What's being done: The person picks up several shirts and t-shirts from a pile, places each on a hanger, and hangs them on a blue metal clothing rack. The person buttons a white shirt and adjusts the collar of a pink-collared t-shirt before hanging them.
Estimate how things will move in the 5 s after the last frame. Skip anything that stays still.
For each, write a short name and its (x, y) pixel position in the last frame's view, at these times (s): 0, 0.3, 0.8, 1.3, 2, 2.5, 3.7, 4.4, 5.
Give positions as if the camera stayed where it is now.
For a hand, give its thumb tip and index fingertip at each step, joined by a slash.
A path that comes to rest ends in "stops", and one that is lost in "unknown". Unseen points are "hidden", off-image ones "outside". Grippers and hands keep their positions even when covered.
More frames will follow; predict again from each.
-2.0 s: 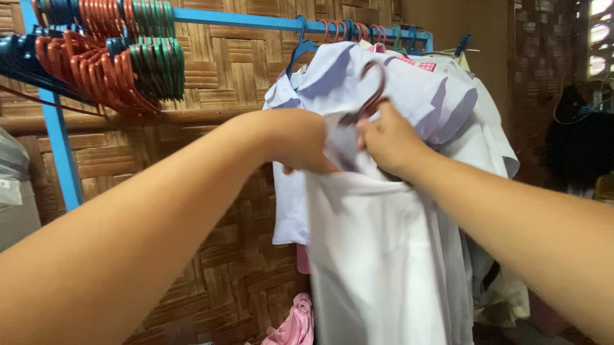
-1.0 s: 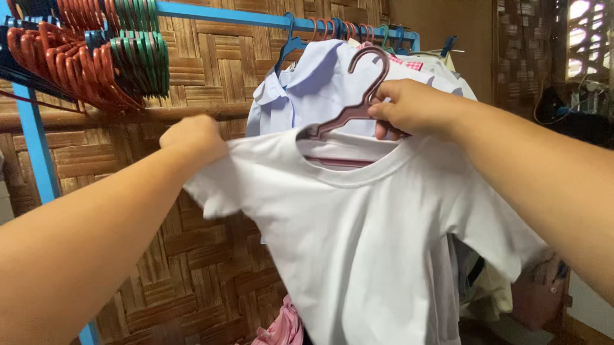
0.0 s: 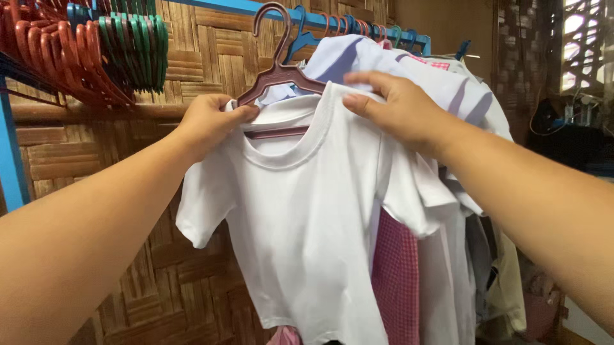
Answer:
white t-shirt: (305, 216) (291, 204) (302, 149) (303, 154) (288, 166) (282, 127) (296, 160) stops
maroon plastic hanger: (280, 77) (283, 58) (297, 23) (296, 31) (277, 44) (275, 36) outside stops
left hand: (257, 110)/(248, 118) (257, 84)/(239, 73) (266, 111)/(248, 93) (284, 144)/(267, 121) (308, 140)/(281, 134) (299, 159)/(290, 153) outside/(282, 322) unknown
right hand: (351, 104)/(346, 89) (336, 81)/(338, 75) (336, 35)/(341, 26) (332, 40)/(337, 29) (308, 62)/(315, 55) (320, 68)/(334, 57) (294, 317)/(295, 310) outside unknown

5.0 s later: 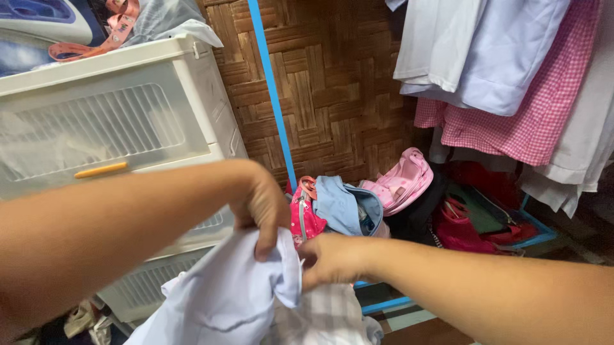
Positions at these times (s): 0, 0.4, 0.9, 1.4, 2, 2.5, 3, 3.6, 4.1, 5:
white button-up collared shirt: (230, 292) (255, 256) (340, 166) (419, 122) (480, 112) (483, 118) (562, 66) (425, 94) (462, 77) (435, 106)
left hand: (259, 259)/(288, 264) (317, 206)/(328, 213) (358, 51)/(352, 55) (390, 41)/(397, 50) outside outside/(495, 7) outside outside/(391, 15) (426, 62)/(423, 47) outside
right hand: (298, 295)/(291, 273) (235, 280)/(225, 285) (345, 103)/(321, 117) (465, 37)/(437, 62) (527, 8)/(509, 15) outside (474, 57)/(457, 67) outside outside (424, 42)/(412, 51)

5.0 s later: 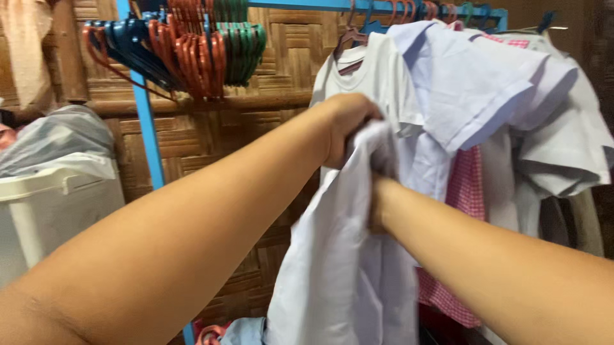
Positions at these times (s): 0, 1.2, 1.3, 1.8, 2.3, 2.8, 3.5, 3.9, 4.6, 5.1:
white button-up collared shirt: (341, 259) (348, 241) (355, 236) (443, 244) (444, 243) (416, 243) (305, 209) (274, 188) (283, 210) (272, 217)
green plastic hanger: hidden hidden hidden hidden hidden hidden hidden (271, 46) (304, 62) (353, 98)
left hand: (387, 117)/(391, 128) (364, 114)/(366, 120) (370, 101)/(369, 106) (417, 195)/(396, 150) (367, 189)/(394, 141) (323, 145)/(346, 110) (291, 129)/(308, 111) (262, 128)/(293, 104) (262, 148)/(274, 129) (263, 149)/(267, 148)
right hand: (322, 180)/(310, 188) (366, 152)/(373, 135) (364, 145)/(368, 143) (413, 74)/(385, 99) (516, 59)/(487, 70) (463, 120)/(460, 94) (313, 70)/(314, 79) (272, 16)/(269, 43) (327, 61)/(331, 74) (386, 110)/(396, 132)

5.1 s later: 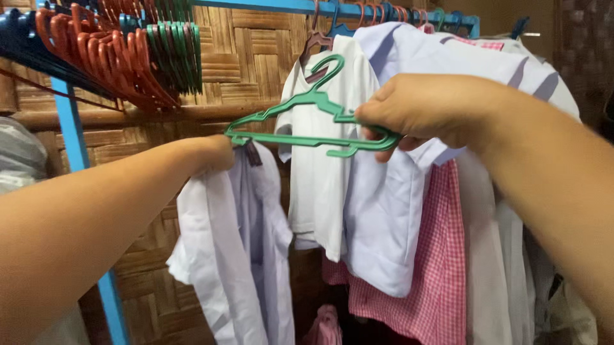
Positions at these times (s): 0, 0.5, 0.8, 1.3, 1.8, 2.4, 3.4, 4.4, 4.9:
white button-up collared shirt: (235, 244) (264, 254) (283, 257) (251, 241) (295, 237) (321, 208) (305, 143) (321, 148) (321, 154)
green plastic hanger: (312, 99) (292, 132) (274, 122) (268, 102) (252, 120) (272, 111) (288, 21) (275, 42) (275, 42)
left hand: (221, 165)/(228, 163) (250, 158)/(267, 137) (258, 146)/(263, 118) (249, 123)/(258, 111) (229, 135)/(247, 119) (260, 133)/(265, 104) (277, 103)/(245, 70) (275, 122)/(272, 121) (278, 113)/(283, 111)
right hand: (354, 113)/(369, 140) (332, 152)/(347, 168) (328, 147)/(324, 173) (317, 216)/(318, 243) (366, 140)/(349, 153) (322, 106)/(332, 112) (333, 41)/(344, 32) (294, 101)/(311, 82) (299, 112)/(310, 113)

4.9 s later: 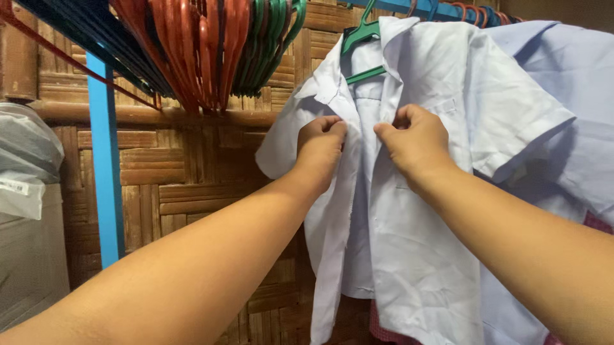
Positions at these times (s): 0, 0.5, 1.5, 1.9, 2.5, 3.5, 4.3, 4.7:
white button-up collared shirt: (398, 187) (404, 188) (409, 191) (411, 190) (375, 183) (400, 173) (474, 179) (474, 179)
green plastic hanger: (362, 33) (362, 33) (362, 33) (362, 33) (360, 31) (415, 22) outside outside
left hand: (344, 124)/(348, 121) (369, 97)/(363, 104) (378, 87)/(371, 99) (372, 90)/(373, 96) (366, 129)/(346, 118) (404, 148)/(373, 132) (471, 260)/(425, 226) outside
right hand: (377, 126)/(389, 129) (379, 106)/(379, 112) (382, 93)/(384, 97) (375, 92)/(379, 100) (435, 35)/(453, 27) (479, 89)/(502, 72) (541, 275)/(529, 284) outside

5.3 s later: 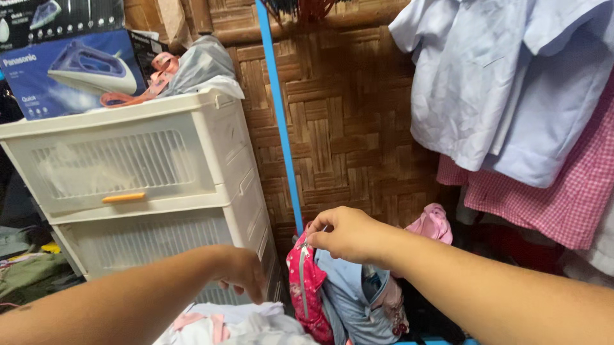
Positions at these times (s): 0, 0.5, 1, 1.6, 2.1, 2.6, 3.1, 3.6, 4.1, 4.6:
cream garment with black stripes: (269, 332) (274, 344) (240, 299) (341, 204) (435, 185) (514, 176) (528, 174) (513, 167) (500, 176) (459, 168)
left hand: (257, 305)/(260, 297) outside/(244, 339) (264, 256)/(269, 258) (339, 133)/(341, 134) (438, 83)/(445, 93) (505, 93)/(508, 97) (527, 74)/(537, 80) (478, 65)/(461, 73) (492, 98)/(489, 107) (374, 109)/(388, 99)
right hand: (308, 241)/(310, 242) (298, 249)/(301, 253) (302, 262)/(293, 253) (372, 146)/(358, 158) (459, 88)/(457, 92) (531, 70)/(523, 92) (554, 62)/(545, 81) (561, 67)/(547, 75) (521, 84)/(508, 88) outside/(606, 124)

